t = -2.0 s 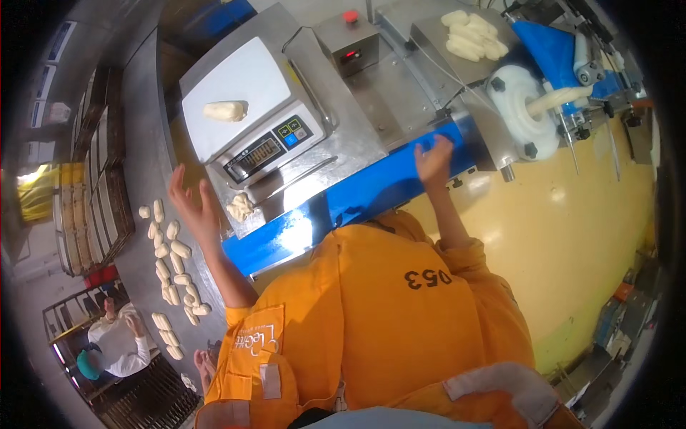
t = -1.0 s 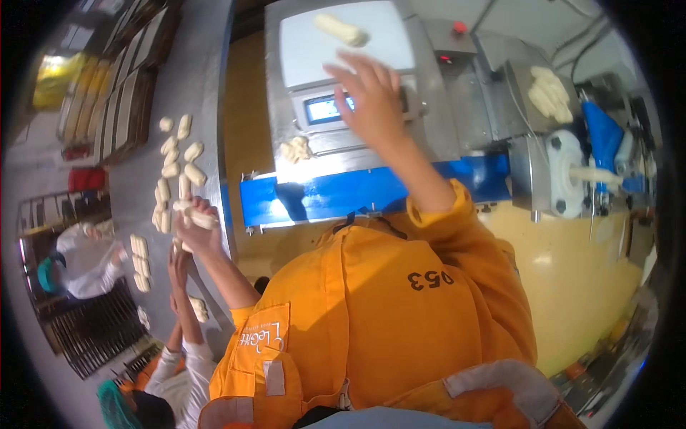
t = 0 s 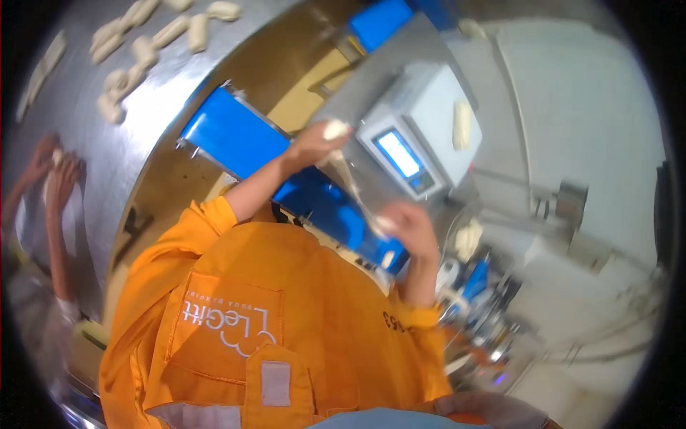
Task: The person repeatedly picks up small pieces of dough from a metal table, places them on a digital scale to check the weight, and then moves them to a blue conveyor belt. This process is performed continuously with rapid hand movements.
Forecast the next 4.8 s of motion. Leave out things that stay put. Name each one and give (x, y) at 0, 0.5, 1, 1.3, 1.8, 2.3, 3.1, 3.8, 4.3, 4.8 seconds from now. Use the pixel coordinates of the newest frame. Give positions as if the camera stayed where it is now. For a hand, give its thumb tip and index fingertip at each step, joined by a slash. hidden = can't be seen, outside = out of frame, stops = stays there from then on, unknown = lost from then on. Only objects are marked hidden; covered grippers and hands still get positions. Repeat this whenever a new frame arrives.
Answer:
dough log: (336, 131) (332, 136) (345, 152) (462, 119) (449, 119) (449, 119) (449, 119) hidden hidden hidden
long dough log: (461, 124) (461, 124) (461, 124) (463, 122) hidden hidden (452, 242) (459, 133) (461, 138) (446, 125)
short dough log: hidden hidden hidden hidden (410, 259) (373, 248) (408, 211) stops
small dough scrap: (381, 223) (388, 165) hidden hidden hidden hidden hidden hidden hidden hidden
left hand: (350, 139)/(345, 137) (343, 118)/(385, 123) (357, 129)/(378, 148) (496, 109)/(474, 87) (491, 116)/(499, 78) (404, 103)/(408, 80) (399, 124)/(408, 105) (156, 54)/(155, 44) (305, 44)/(318, 12) (438, 114)/(450, 109)
right hand: (385, 221)/(382, 221) (392, 173)/(412, 163) (442, 180)/(447, 173) (460, 130)/(472, 124) (387, 271)/(395, 263) (374, 247)/(376, 247) (441, 240)/(453, 234) (449, 160)/(471, 148) (453, 233)/(460, 230) (424, 260)/(431, 256)

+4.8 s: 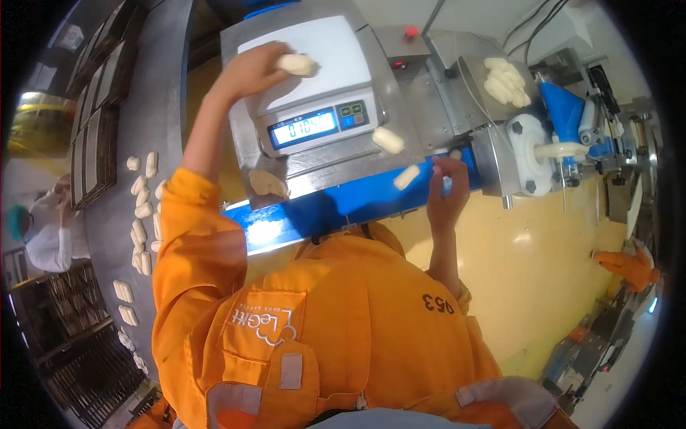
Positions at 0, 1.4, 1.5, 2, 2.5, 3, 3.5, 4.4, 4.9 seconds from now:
dough log: (406, 177) (406, 177) (406, 177) (406, 177) (406, 177) (428, 117) (403, 115) stops
dough log: hidden (422, 168) (422, 166) (454, 172) (271, 45) (281, 51) (281, 51) hidden hidden
dough log: hidden hidden hidden hidden hidden (415, 179) (415, 179) (415, 179) (446, 114)
left hand: (276, 73)/(280, 54) (202, 191)/(184, 173) (206, 188)/(190, 170) (211, 202)/(198, 185) (207, 220)/(195, 205) (211, 223)/(201, 209) (220, 202)/(213, 184) (144, 254)/(141, 254) (194, 181)/(156, 181)
right hand: (438, 168)/(437, 159) (426, 154)/(443, 149) (416, 167)/(437, 162) (460, 162)/(451, 153) (275, 68)/(285, 44) (442, 111)/(440, 104) (392, 88)/(392, 78) (430, 180)/(429, 171) (434, 118)/(444, 107)

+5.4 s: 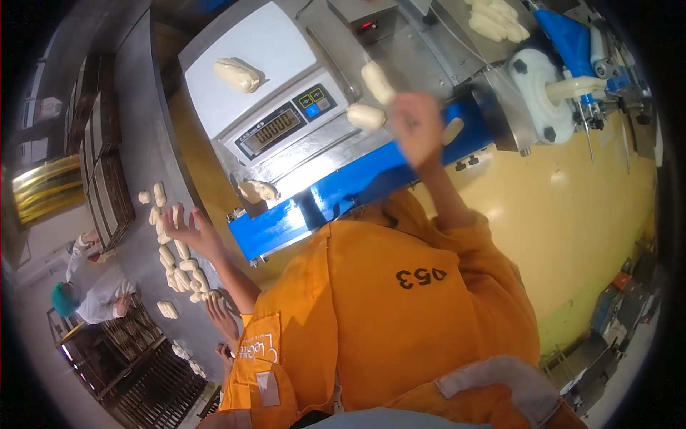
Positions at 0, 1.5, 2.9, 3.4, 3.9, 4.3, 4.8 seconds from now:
dough log: (238, 74) (249, 219) (184, 152) (213, 80) (213, 80) (210, 82) (196, 304)
dough log: (451, 131) (451, 131) (260, 46) (451, 155) (428, 164) (366, 111) (229, 70)
left hand: (194, 208)/(167, 211) (239, 205)/(244, 197) (195, 151)/(173, 138) (157, 93)/(130, 82) (139, 102)/(124, 93) (214, 90)/(205, 74) (206, 303)/(188, 306)
right hand: (394, 114)/(398, 102) (279, 202)/(272, 195) (239, 70)/(245, 45) (446, 160)/(433, 142) (431, 175)/(418, 153) (363, 135)/(354, 113) (369, 137)/(375, 120)

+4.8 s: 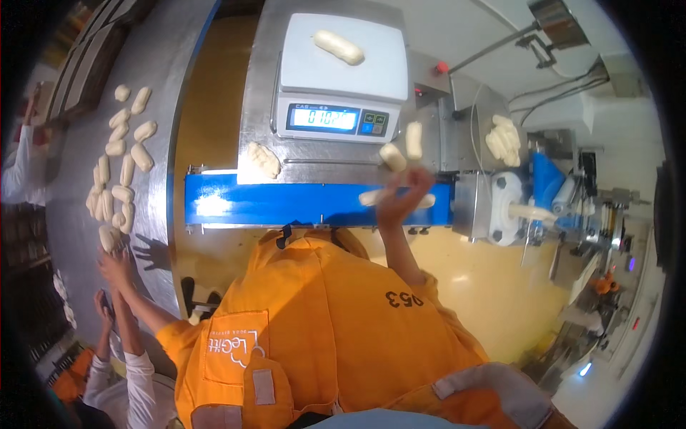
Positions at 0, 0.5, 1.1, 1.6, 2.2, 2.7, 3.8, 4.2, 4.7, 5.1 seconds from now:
dough log: (338, 46) (338, 46) (338, 46) (344, 48) (254, 171) (246, 173) (138, 247) (144, 253) stops
dough log: (371, 197) (363, 200) (410, 203) (401, 30) (356, 52) (356, 52) (123, 197) (147, 227) stops
dough log: hidden hidden hidden (383, 199) (383, 199) (383, 199) (383, 199) (383, 199) (311, 211) (373, 37)
dough log: hidden hidden hidden hidden (403, 207) (403, 207) (403, 207) (403, 207) (397, 207) (424, 208)
left hand: (118, 244)/(99, 236) (319, 217)/(340, 205) (335, 210)/(351, 201) (340, 47)/(348, 38) (259, 158)/(263, 148) (254, 154)/(262, 151) (125, 243)/(105, 252) (231, 222)/(228, 211) (313, 208)/(316, 201) (352, 63)/(369, 35)
right hand: (395, 175)/(409, 167) (364, 207)/(367, 194) (412, 204)/(418, 192) (410, 57)/(419, 37) (276, 172)/(275, 162) (330, 203)/(323, 191) (149, 212)/(130, 192) (314, 221)/(306, 211) (388, 210)/(397, 198) (411, 211)/(415, 199)

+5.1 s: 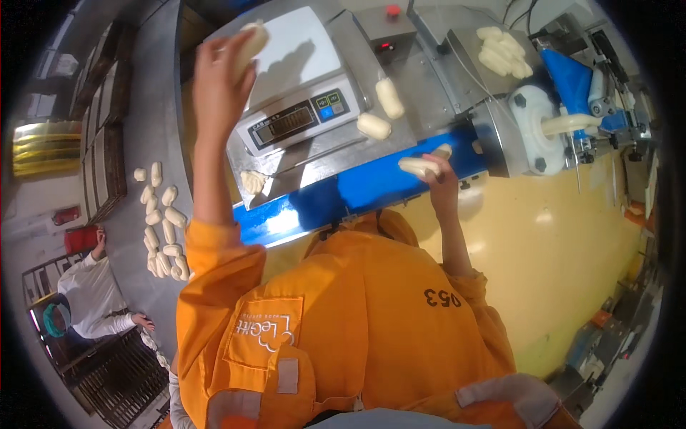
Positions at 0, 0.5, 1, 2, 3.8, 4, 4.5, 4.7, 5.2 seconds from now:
dough log: (249, 45) (267, 51) (271, 44) (167, 303) (167, 303) hidden hidden hidden hidden
dough log: (420, 167) (437, 152) (374, 9) (265, 54) (201, 131) (165, 279) (139, 307) (140, 303) (142, 288)
dough log: (441, 153) (441, 153) (441, 153) (418, 174) (289, 48) (289, 48) (289, 48) (289, 48) (289, 57)
dough log: hidden hidden hidden hidden hidden (447, 156) (447, 156) (447, 156) (429, 161)
left hand: (259, 72)/(253, 42) (180, 118)/(170, 101) (277, 50)/(263, 35) (238, 75)/(242, 50) (197, 131)/(205, 117) (156, 282)/(162, 272) (123, 316)/(131, 315) (121, 249)/(122, 242) (275, 37)/(246, 29)
right hand: (427, 172)/(426, 158) (440, 156)/(442, 143) (380, 9)/outside (413, 177)/(420, 176) (331, 46)/(343, 39) (358, 117)/(362, 100) (388, 116)/(384, 103) (453, 146)/(455, 139) (430, 148)/(454, 159)

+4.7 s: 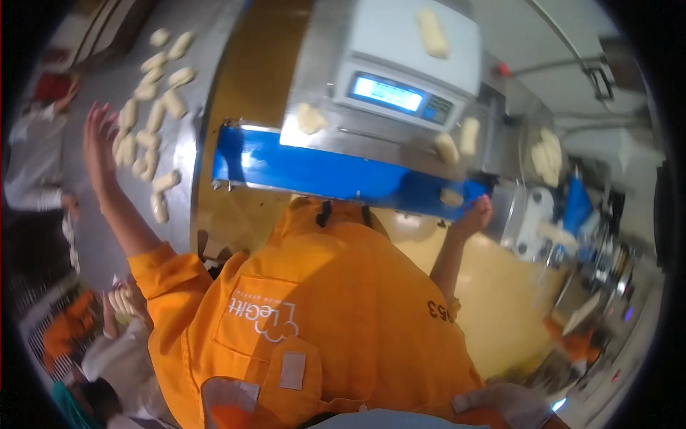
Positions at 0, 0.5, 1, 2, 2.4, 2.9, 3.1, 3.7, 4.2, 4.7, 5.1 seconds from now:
dough log: (80, 187) (102, 174) (102, 174) hidden hidden hidden hidden hidden hidden hidden hidden
dough log: (433, 33) (427, 43) (256, 74) hidden hidden hidden hidden hidden hidden hidden hidden
dough log: (451, 197) (432, 191) (502, 136) (407, 21) (249, 52) (59, 177) hidden hidden hidden hidden hidden
dough log: hidden (475, 205) (468, 206) (454, 206) (500, 116) (419, 15) (419, 15) (417, 23) (418, 17) stops
small dough scrap: hidden hidden hidden hidden hidden hidden hidden hidden (318, 127) (320, 202) (482, 8)
left hand: (95, 109)/(99, 102) (447, 24)/outside (264, 71)/(270, 43) (400, 31)/(432, 23) (246, 32)/(268, 6) (39, 180)/(49, 171) (59, 132)/(56, 139) (426, 17)/(443, 7) (303, 127)/(315, 109) (303, 127)/(318, 119) (308, 133)/(328, 112)
right hand: (476, 199)/(479, 195) (442, 182)/(453, 202) (505, 147)/(518, 146) (455, 203)/(456, 203) (502, 136)/(496, 121) (372, 150)/(374, 132) (383, 162)/(382, 148) (468, 149)/(472, 140) (316, 132)/(326, 119) (331, 181)/(322, 174) (471, 11)/(473, 9)

